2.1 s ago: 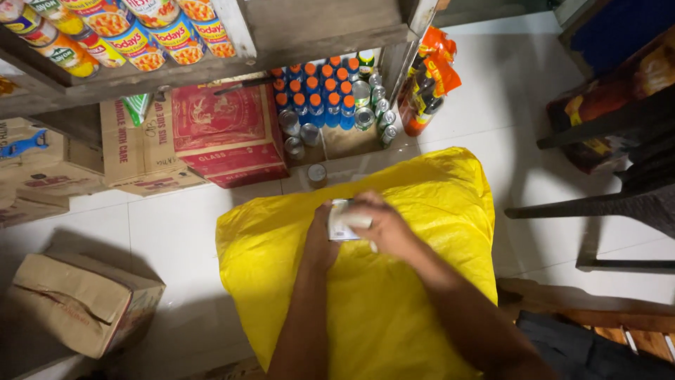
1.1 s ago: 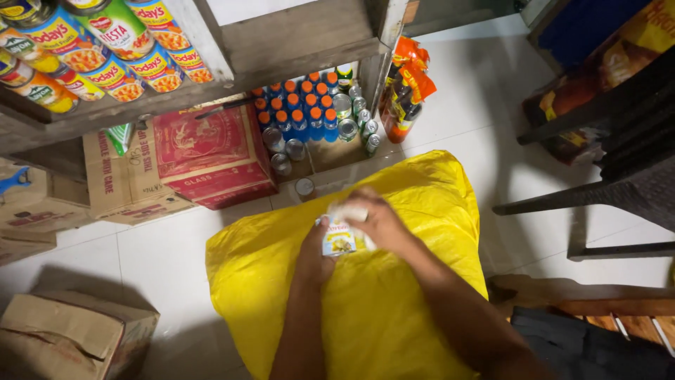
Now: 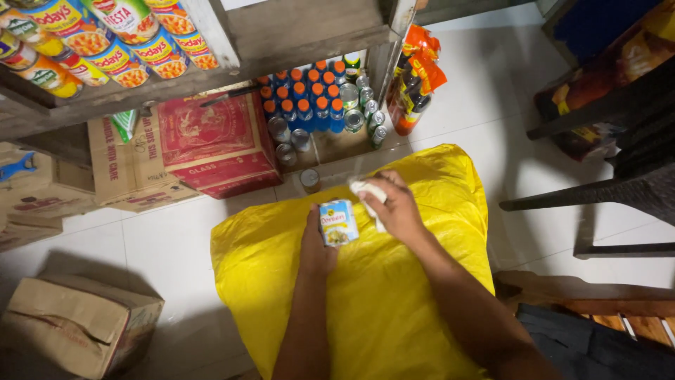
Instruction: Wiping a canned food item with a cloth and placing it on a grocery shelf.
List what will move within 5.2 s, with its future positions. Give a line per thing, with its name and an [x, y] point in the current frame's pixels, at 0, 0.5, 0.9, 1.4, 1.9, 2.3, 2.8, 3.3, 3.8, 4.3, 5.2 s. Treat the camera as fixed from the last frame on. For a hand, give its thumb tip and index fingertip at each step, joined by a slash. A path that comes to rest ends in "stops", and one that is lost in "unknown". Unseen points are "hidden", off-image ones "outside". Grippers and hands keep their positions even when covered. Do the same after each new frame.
small can with light blue and white label: [339, 223] [340, 223] hidden hidden hidden hidden [332, 220] [330, 216] [337, 213] [324, 214] [337, 220]
off-white wiping cloth: [369, 198] [341, 197] [331, 220] [322, 216] [326, 220] [320, 212] [349, 201] [353, 213] [361, 214] [355, 232] [361, 220]
left hand: [347, 234]/[324, 200] [331, 210]/[331, 203] [308, 213]/[317, 200] [290, 209]/[313, 191] [296, 214]/[321, 190] [314, 223]/[321, 200] [302, 205]/[322, 196] [309, 200]/[321, 191] [318, 197]/[327, 198] [299, 206]/[322, 198] [330, 209]/[333, 201]
right hand: [363, 197]/[362, 186] [351, 204]/[342, 194] [342, 223]/[337, 204] [364, 215]/[362, 181] [344, 239]/[343, 192] [306, 263]/[306, 203] [346, 204]/[345, 193] [343, 202]/[342, 191] [351, 197]/[348, 188] [339, 225]/[334, 215] [354, 200]/[353, 193]

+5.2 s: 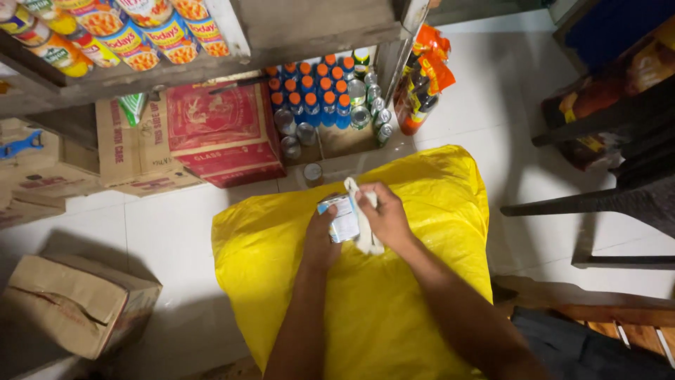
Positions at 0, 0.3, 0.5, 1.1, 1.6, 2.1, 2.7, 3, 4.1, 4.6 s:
small can with light blue and white label: [340, 218] [322, 211] [335, 213] [333, 208] [325, 206] [330, 215] [328, 215] [324, 207] [338, 205] [347, 209]
off-white wiping cloth: [364, 220] [355, 228] [358, 222] [354, 219] [344, 231] [348, 237] [349, 222] [352, 229] [358, 216] [362, 210]
left hand: [333, 208]/[337, 199] [302, 199]/[317, 194] [354, 226]/[326, 199] [314, 194]/[324, 195] [304, 194]/[318, 197] [314, 198]/[329, 195] [306, 200]/[325, 201] [301, 195]/[324, 196] [353, 224]/[334, 190] [359, 229]/[345, 190]
right hand: [357, 199]/[357, 192] [351, 206]/[351, 199] [351, 201]/[352, 194] [347, 209]/[348, 192] [335, 230]/[333, 221] [338, 232]/[334, 223] [344, 212]/[342, 206] [345, 225]/[343, 219] [349, 218]/[345, 209] [355, 206]/[350, 195]

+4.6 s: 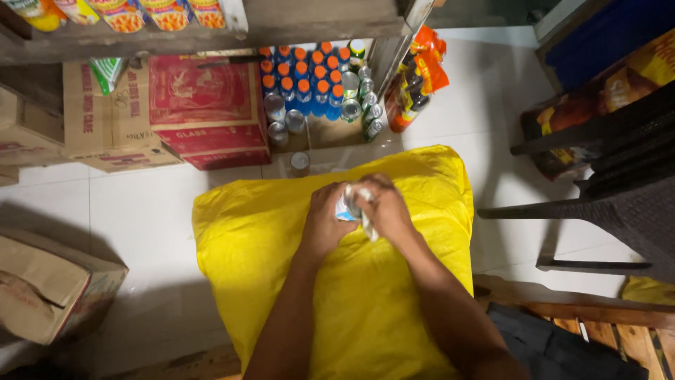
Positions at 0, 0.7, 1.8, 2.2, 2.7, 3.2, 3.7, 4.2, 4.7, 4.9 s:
small can with light blue and white label: [346, 205] [346, 205] [349, 208] [351, 208] [353, 208] [355, 208] [363, 221] [357, 210] stops
off-white wiping cloth: [363, 208] [369, 221] [376, 212] [378, 212] [383, 214] [386, 221] [399, 226] [393, 221] [374, 219] [376, 221]
left hand: [356, 227]/[346, 186] [352, 224]/[346, 183] [354, 227]/[348, 186] [356, 228]/[350, 187] [353, 228]/[351, 186] [356, 227]/[356, 186] [369, 251]/[370, 202] [367, 240]/[356, 190] [360, 233]/[354, 190] [360, 233]/[355, 190]
right hand: [356, 203]/[352, 191] [360, 211]/[358, 203] [352, 190]/[357, 182] [361, 194]/[361, 183] [365, 190]/[369, 181] [370, 199]/[375, 189] [375, 196]/[379, 189] [383, 199]/[382, 187] [362, 206]/[363, 196] [365, 204]/[366, 196]

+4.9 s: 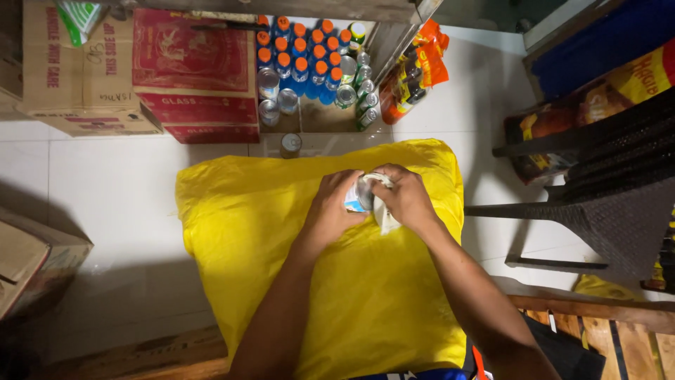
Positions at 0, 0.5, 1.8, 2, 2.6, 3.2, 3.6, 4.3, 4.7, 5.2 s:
right hand: [371, 187]/[372, 179] [371, 179]/[373, 174] [382, 189]/[388, 177] [372, 195]/[373, 189] [375, 186]/[376, 177] [375, 188]/[376, 181] [378, 197]/[381, 193] [371, 196]/[367, 187] [370, 209]/[367, 200] [363, 200]/[361, 188]

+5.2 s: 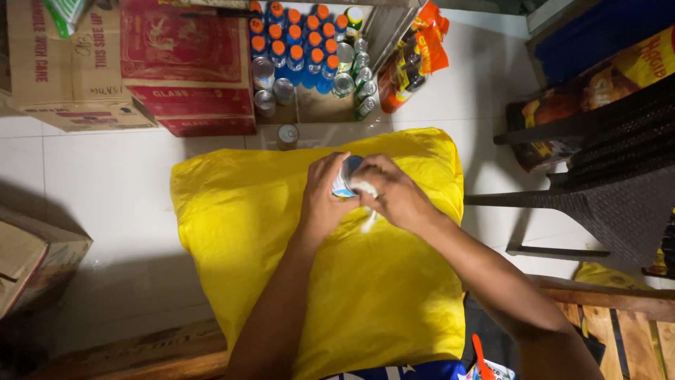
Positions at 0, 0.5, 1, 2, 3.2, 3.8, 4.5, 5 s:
small can with light blue and white label: [347, 177] [351, 177] [351, 176] [353, 177] [327, 174] [328, 170] [324, 170] [319, 170]
off-white wiping cloth: [366, 202] [368, 184] [372, 186] [378, 183] [343, 211] [352, 190] [355, 185] [339, 206]
left hand: [363, 198]/[348, 153] [364, 194]/[351, 151] [363, 194]/[349, 153] [362, 198]/[348, 153] [303, 157]/[325, 160] [307, 149]/[327, 153] [297, 151]/[315, 150] [296, 154]/[313, 156]
right hand: [357, 193]/[354, 181] [364, 175]/[364, 162] [364, 171]/[364, 157] [369, 172]/[366, 155] [338, 199]/[337, 187] [349, 175]/[348, 166] [351, 177]/[355, 164] [334, 196]/[330, 185]

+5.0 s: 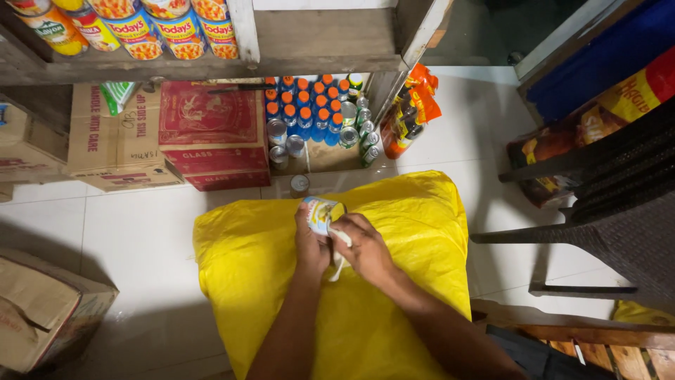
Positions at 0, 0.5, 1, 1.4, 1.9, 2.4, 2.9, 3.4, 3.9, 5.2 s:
off-white wiping cloth: [340, 247] [348, 250] [345, 252] [346, 252] [346, 253] [339, 255] [347, 256] [350, 248] [355, 242] [351, 229]
left hand: [301, 203]/[317, 204] [305, 200]/[315, 202] [301, 202]/[314, 203] [305, 202]/[314, 203] [306, 204]/[312, 208] [295, 206]/[301, 209] [305, 210]/[310, 209] [311, 211]/[312, 213] [318, 215]/[315, 207] [304, 212]/[315, 212]
right hand: [335, 238]/[331, 228] [338, 241]/[338, 231] [334, 244]/[335, 234] [336, 240]/[336, 231] [338, 241]/[337, 232] [330, 249]/[332, 233] [342, 247]/[342, 235] [350, 236]/[350, 224] [360, 224]/[360, 211] [345, 237]/[342, 216]

